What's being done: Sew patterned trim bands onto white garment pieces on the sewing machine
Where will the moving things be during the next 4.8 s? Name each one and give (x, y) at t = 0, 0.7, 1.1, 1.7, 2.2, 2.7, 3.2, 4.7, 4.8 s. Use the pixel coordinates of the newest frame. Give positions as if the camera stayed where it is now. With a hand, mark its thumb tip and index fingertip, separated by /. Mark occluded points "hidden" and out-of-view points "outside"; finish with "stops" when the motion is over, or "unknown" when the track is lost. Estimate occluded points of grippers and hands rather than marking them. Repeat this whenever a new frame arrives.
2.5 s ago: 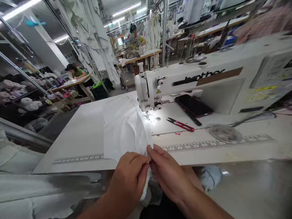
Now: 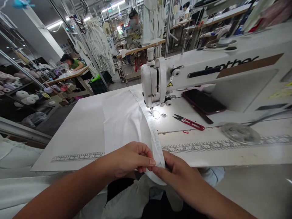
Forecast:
white garment with patterned trim: (130, 128) (132, 127) (133, 126) (137, 130) (140, 137) (129, 129) (130, 129) (133, 127) (134, 126)
left hand: (157, 163)/(152, 162) (176, 143)/(172, 155) (188, 160)/(200, 155) (192, 168)/(185, 156) (139, 146)/(140, 128) (160, 131)/(159, 127) (158, 138)/(156, 131) (162, 151)/(167, 152) (162, 151)/(168, 152)
right hand: (152, 165)/(145, 164) (182, 143)/(180, 133) (191, 175)/(194, 159) (199, 168)/(185, 162) (174, 178)/(171, 175) (167, 182)/(164, 173) (182, 179)/(175, 174) (178, 156)/(166, 149) (180, 155)/(165, 145)

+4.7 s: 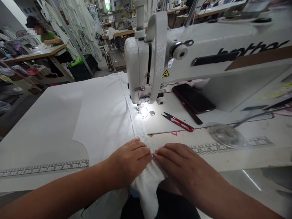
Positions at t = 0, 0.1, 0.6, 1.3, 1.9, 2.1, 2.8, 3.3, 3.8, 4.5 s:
white garment with patterned trim: (114, 128) (114, 127) (113, 123) (117, 136) (119, 128) (119, 128) (118, 129) (127, 136) (129, 147) (130, 143)
left hand: (147, 159)/(152, 160) (147, 159)/(153, 159) (145, 153)/(150, 155) (139, 121)/(142, 122) (136, 115)/(138, 115) (136, 114)/(138, 114) (135, 113)/(138, 114) (137, 120)/(141, 113) (139, 127)/(142, 118) (133, 121)/(136, 125)
right hand: (164, 164)/(152, 156) (166, 162)/(151, 151) (160, 157)/(149, 150) (151, 125)/(145, 123) (152, 124)/(144, 118) (153, 125)/(146, 122) (150, 124)/(148, 127) (161, 126)/(152, 127) (148, 122)/(141, 120) (150, 128)/(142, 122)

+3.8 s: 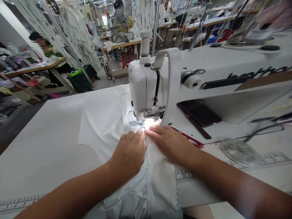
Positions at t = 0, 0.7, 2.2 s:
white garment with patterned trim: (135, 170) (135, 165) (137, 165)
left hand: (144, 145)/(147, 135) (137, 140)/(141, 144) (138, 138)/(144, 133)
right hand: (153, 138)/(145, 136) (156, 145)/(146, 138) (150, 125)/(154, 128)

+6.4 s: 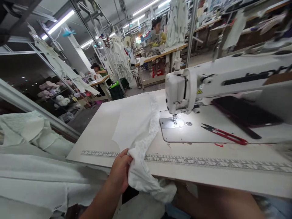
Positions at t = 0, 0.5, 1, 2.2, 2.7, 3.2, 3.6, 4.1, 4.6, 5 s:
white garment with patterned trim: (139, 149) (132, 151) (156, 157) (120, 173) (143, 163) (151, 165) (119, 136) (137, 148) (129, 143) (126, 145)
left hand: (135, 158)/(133, 155) (125, 153)/(124, 152) unknown

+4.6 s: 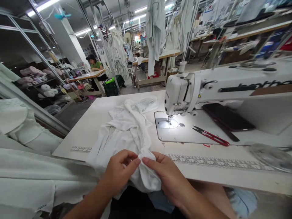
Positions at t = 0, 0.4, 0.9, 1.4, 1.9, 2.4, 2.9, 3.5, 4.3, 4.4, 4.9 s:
white garment with patterned trim: (128, 140) (126, 142) (124, 142) (123, 137) (123, 135) (125, 135) (125, 135) (114, 130) (126, 128) (126, 124) (135, 118)
left hand: (138, 157)/(138, 158) (135, 165)/(139, 165) (130, 177)/(138, 176) (133, 177)/(132, 176) (141, 168)/(157, 159) (143, 151)/(148, 152) (140, 154)/(141, 145) (94, 120)/(105, 118) (162, 129)/(161, 121) (165, 124)/(164, 119) (168, 132)/(171, 133)
right hand: (143, 156)/(138, 156) (139, 159)/(135, 160) (136, 169)/(138, 170) (137, 175)/(141, 183) (147, 169)/(149, 176) (157, 160)/(155, 159) (151, 143)/(144, 140) (145, 115)/(138, 116) (175, 146)/(166, 138) (175, 142)/(170, 133) (184, 139)/(170, 133)

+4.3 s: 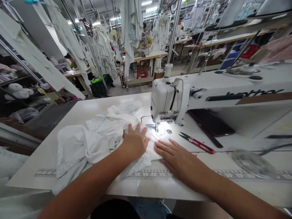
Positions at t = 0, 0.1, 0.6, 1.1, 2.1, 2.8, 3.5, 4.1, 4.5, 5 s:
white garment with patterned trim: (107, 140) (108, 135) (118, 127) (116, 127) (118, 125) (115, 126) (115, 123) stops
left hand: (149, 138)/(147, 128) (151, 131)/(151, 126) (154, 143)/(157, 143) (159, 136)/(160, 136) (157, 132)/(158, 135) (157, 132)/(156, 135) (161, 134)/(153, 136) (162, 136)/(155, 139) (160, 137)/(158, 138) (160, 133)/(154, 137)
right hand: (161, 159)/(152, 149) (162, 153)/(156, 142) (170, 150)/(156, 142) (170, 141)/(160, 139) (174, 142)/(161, 137) (164, 134)/(160, 135) (169, 132)/(165, 137) (171, 135)/(168, 139) (171, 136)/(168, 140) (168, 135)/(161, 134)

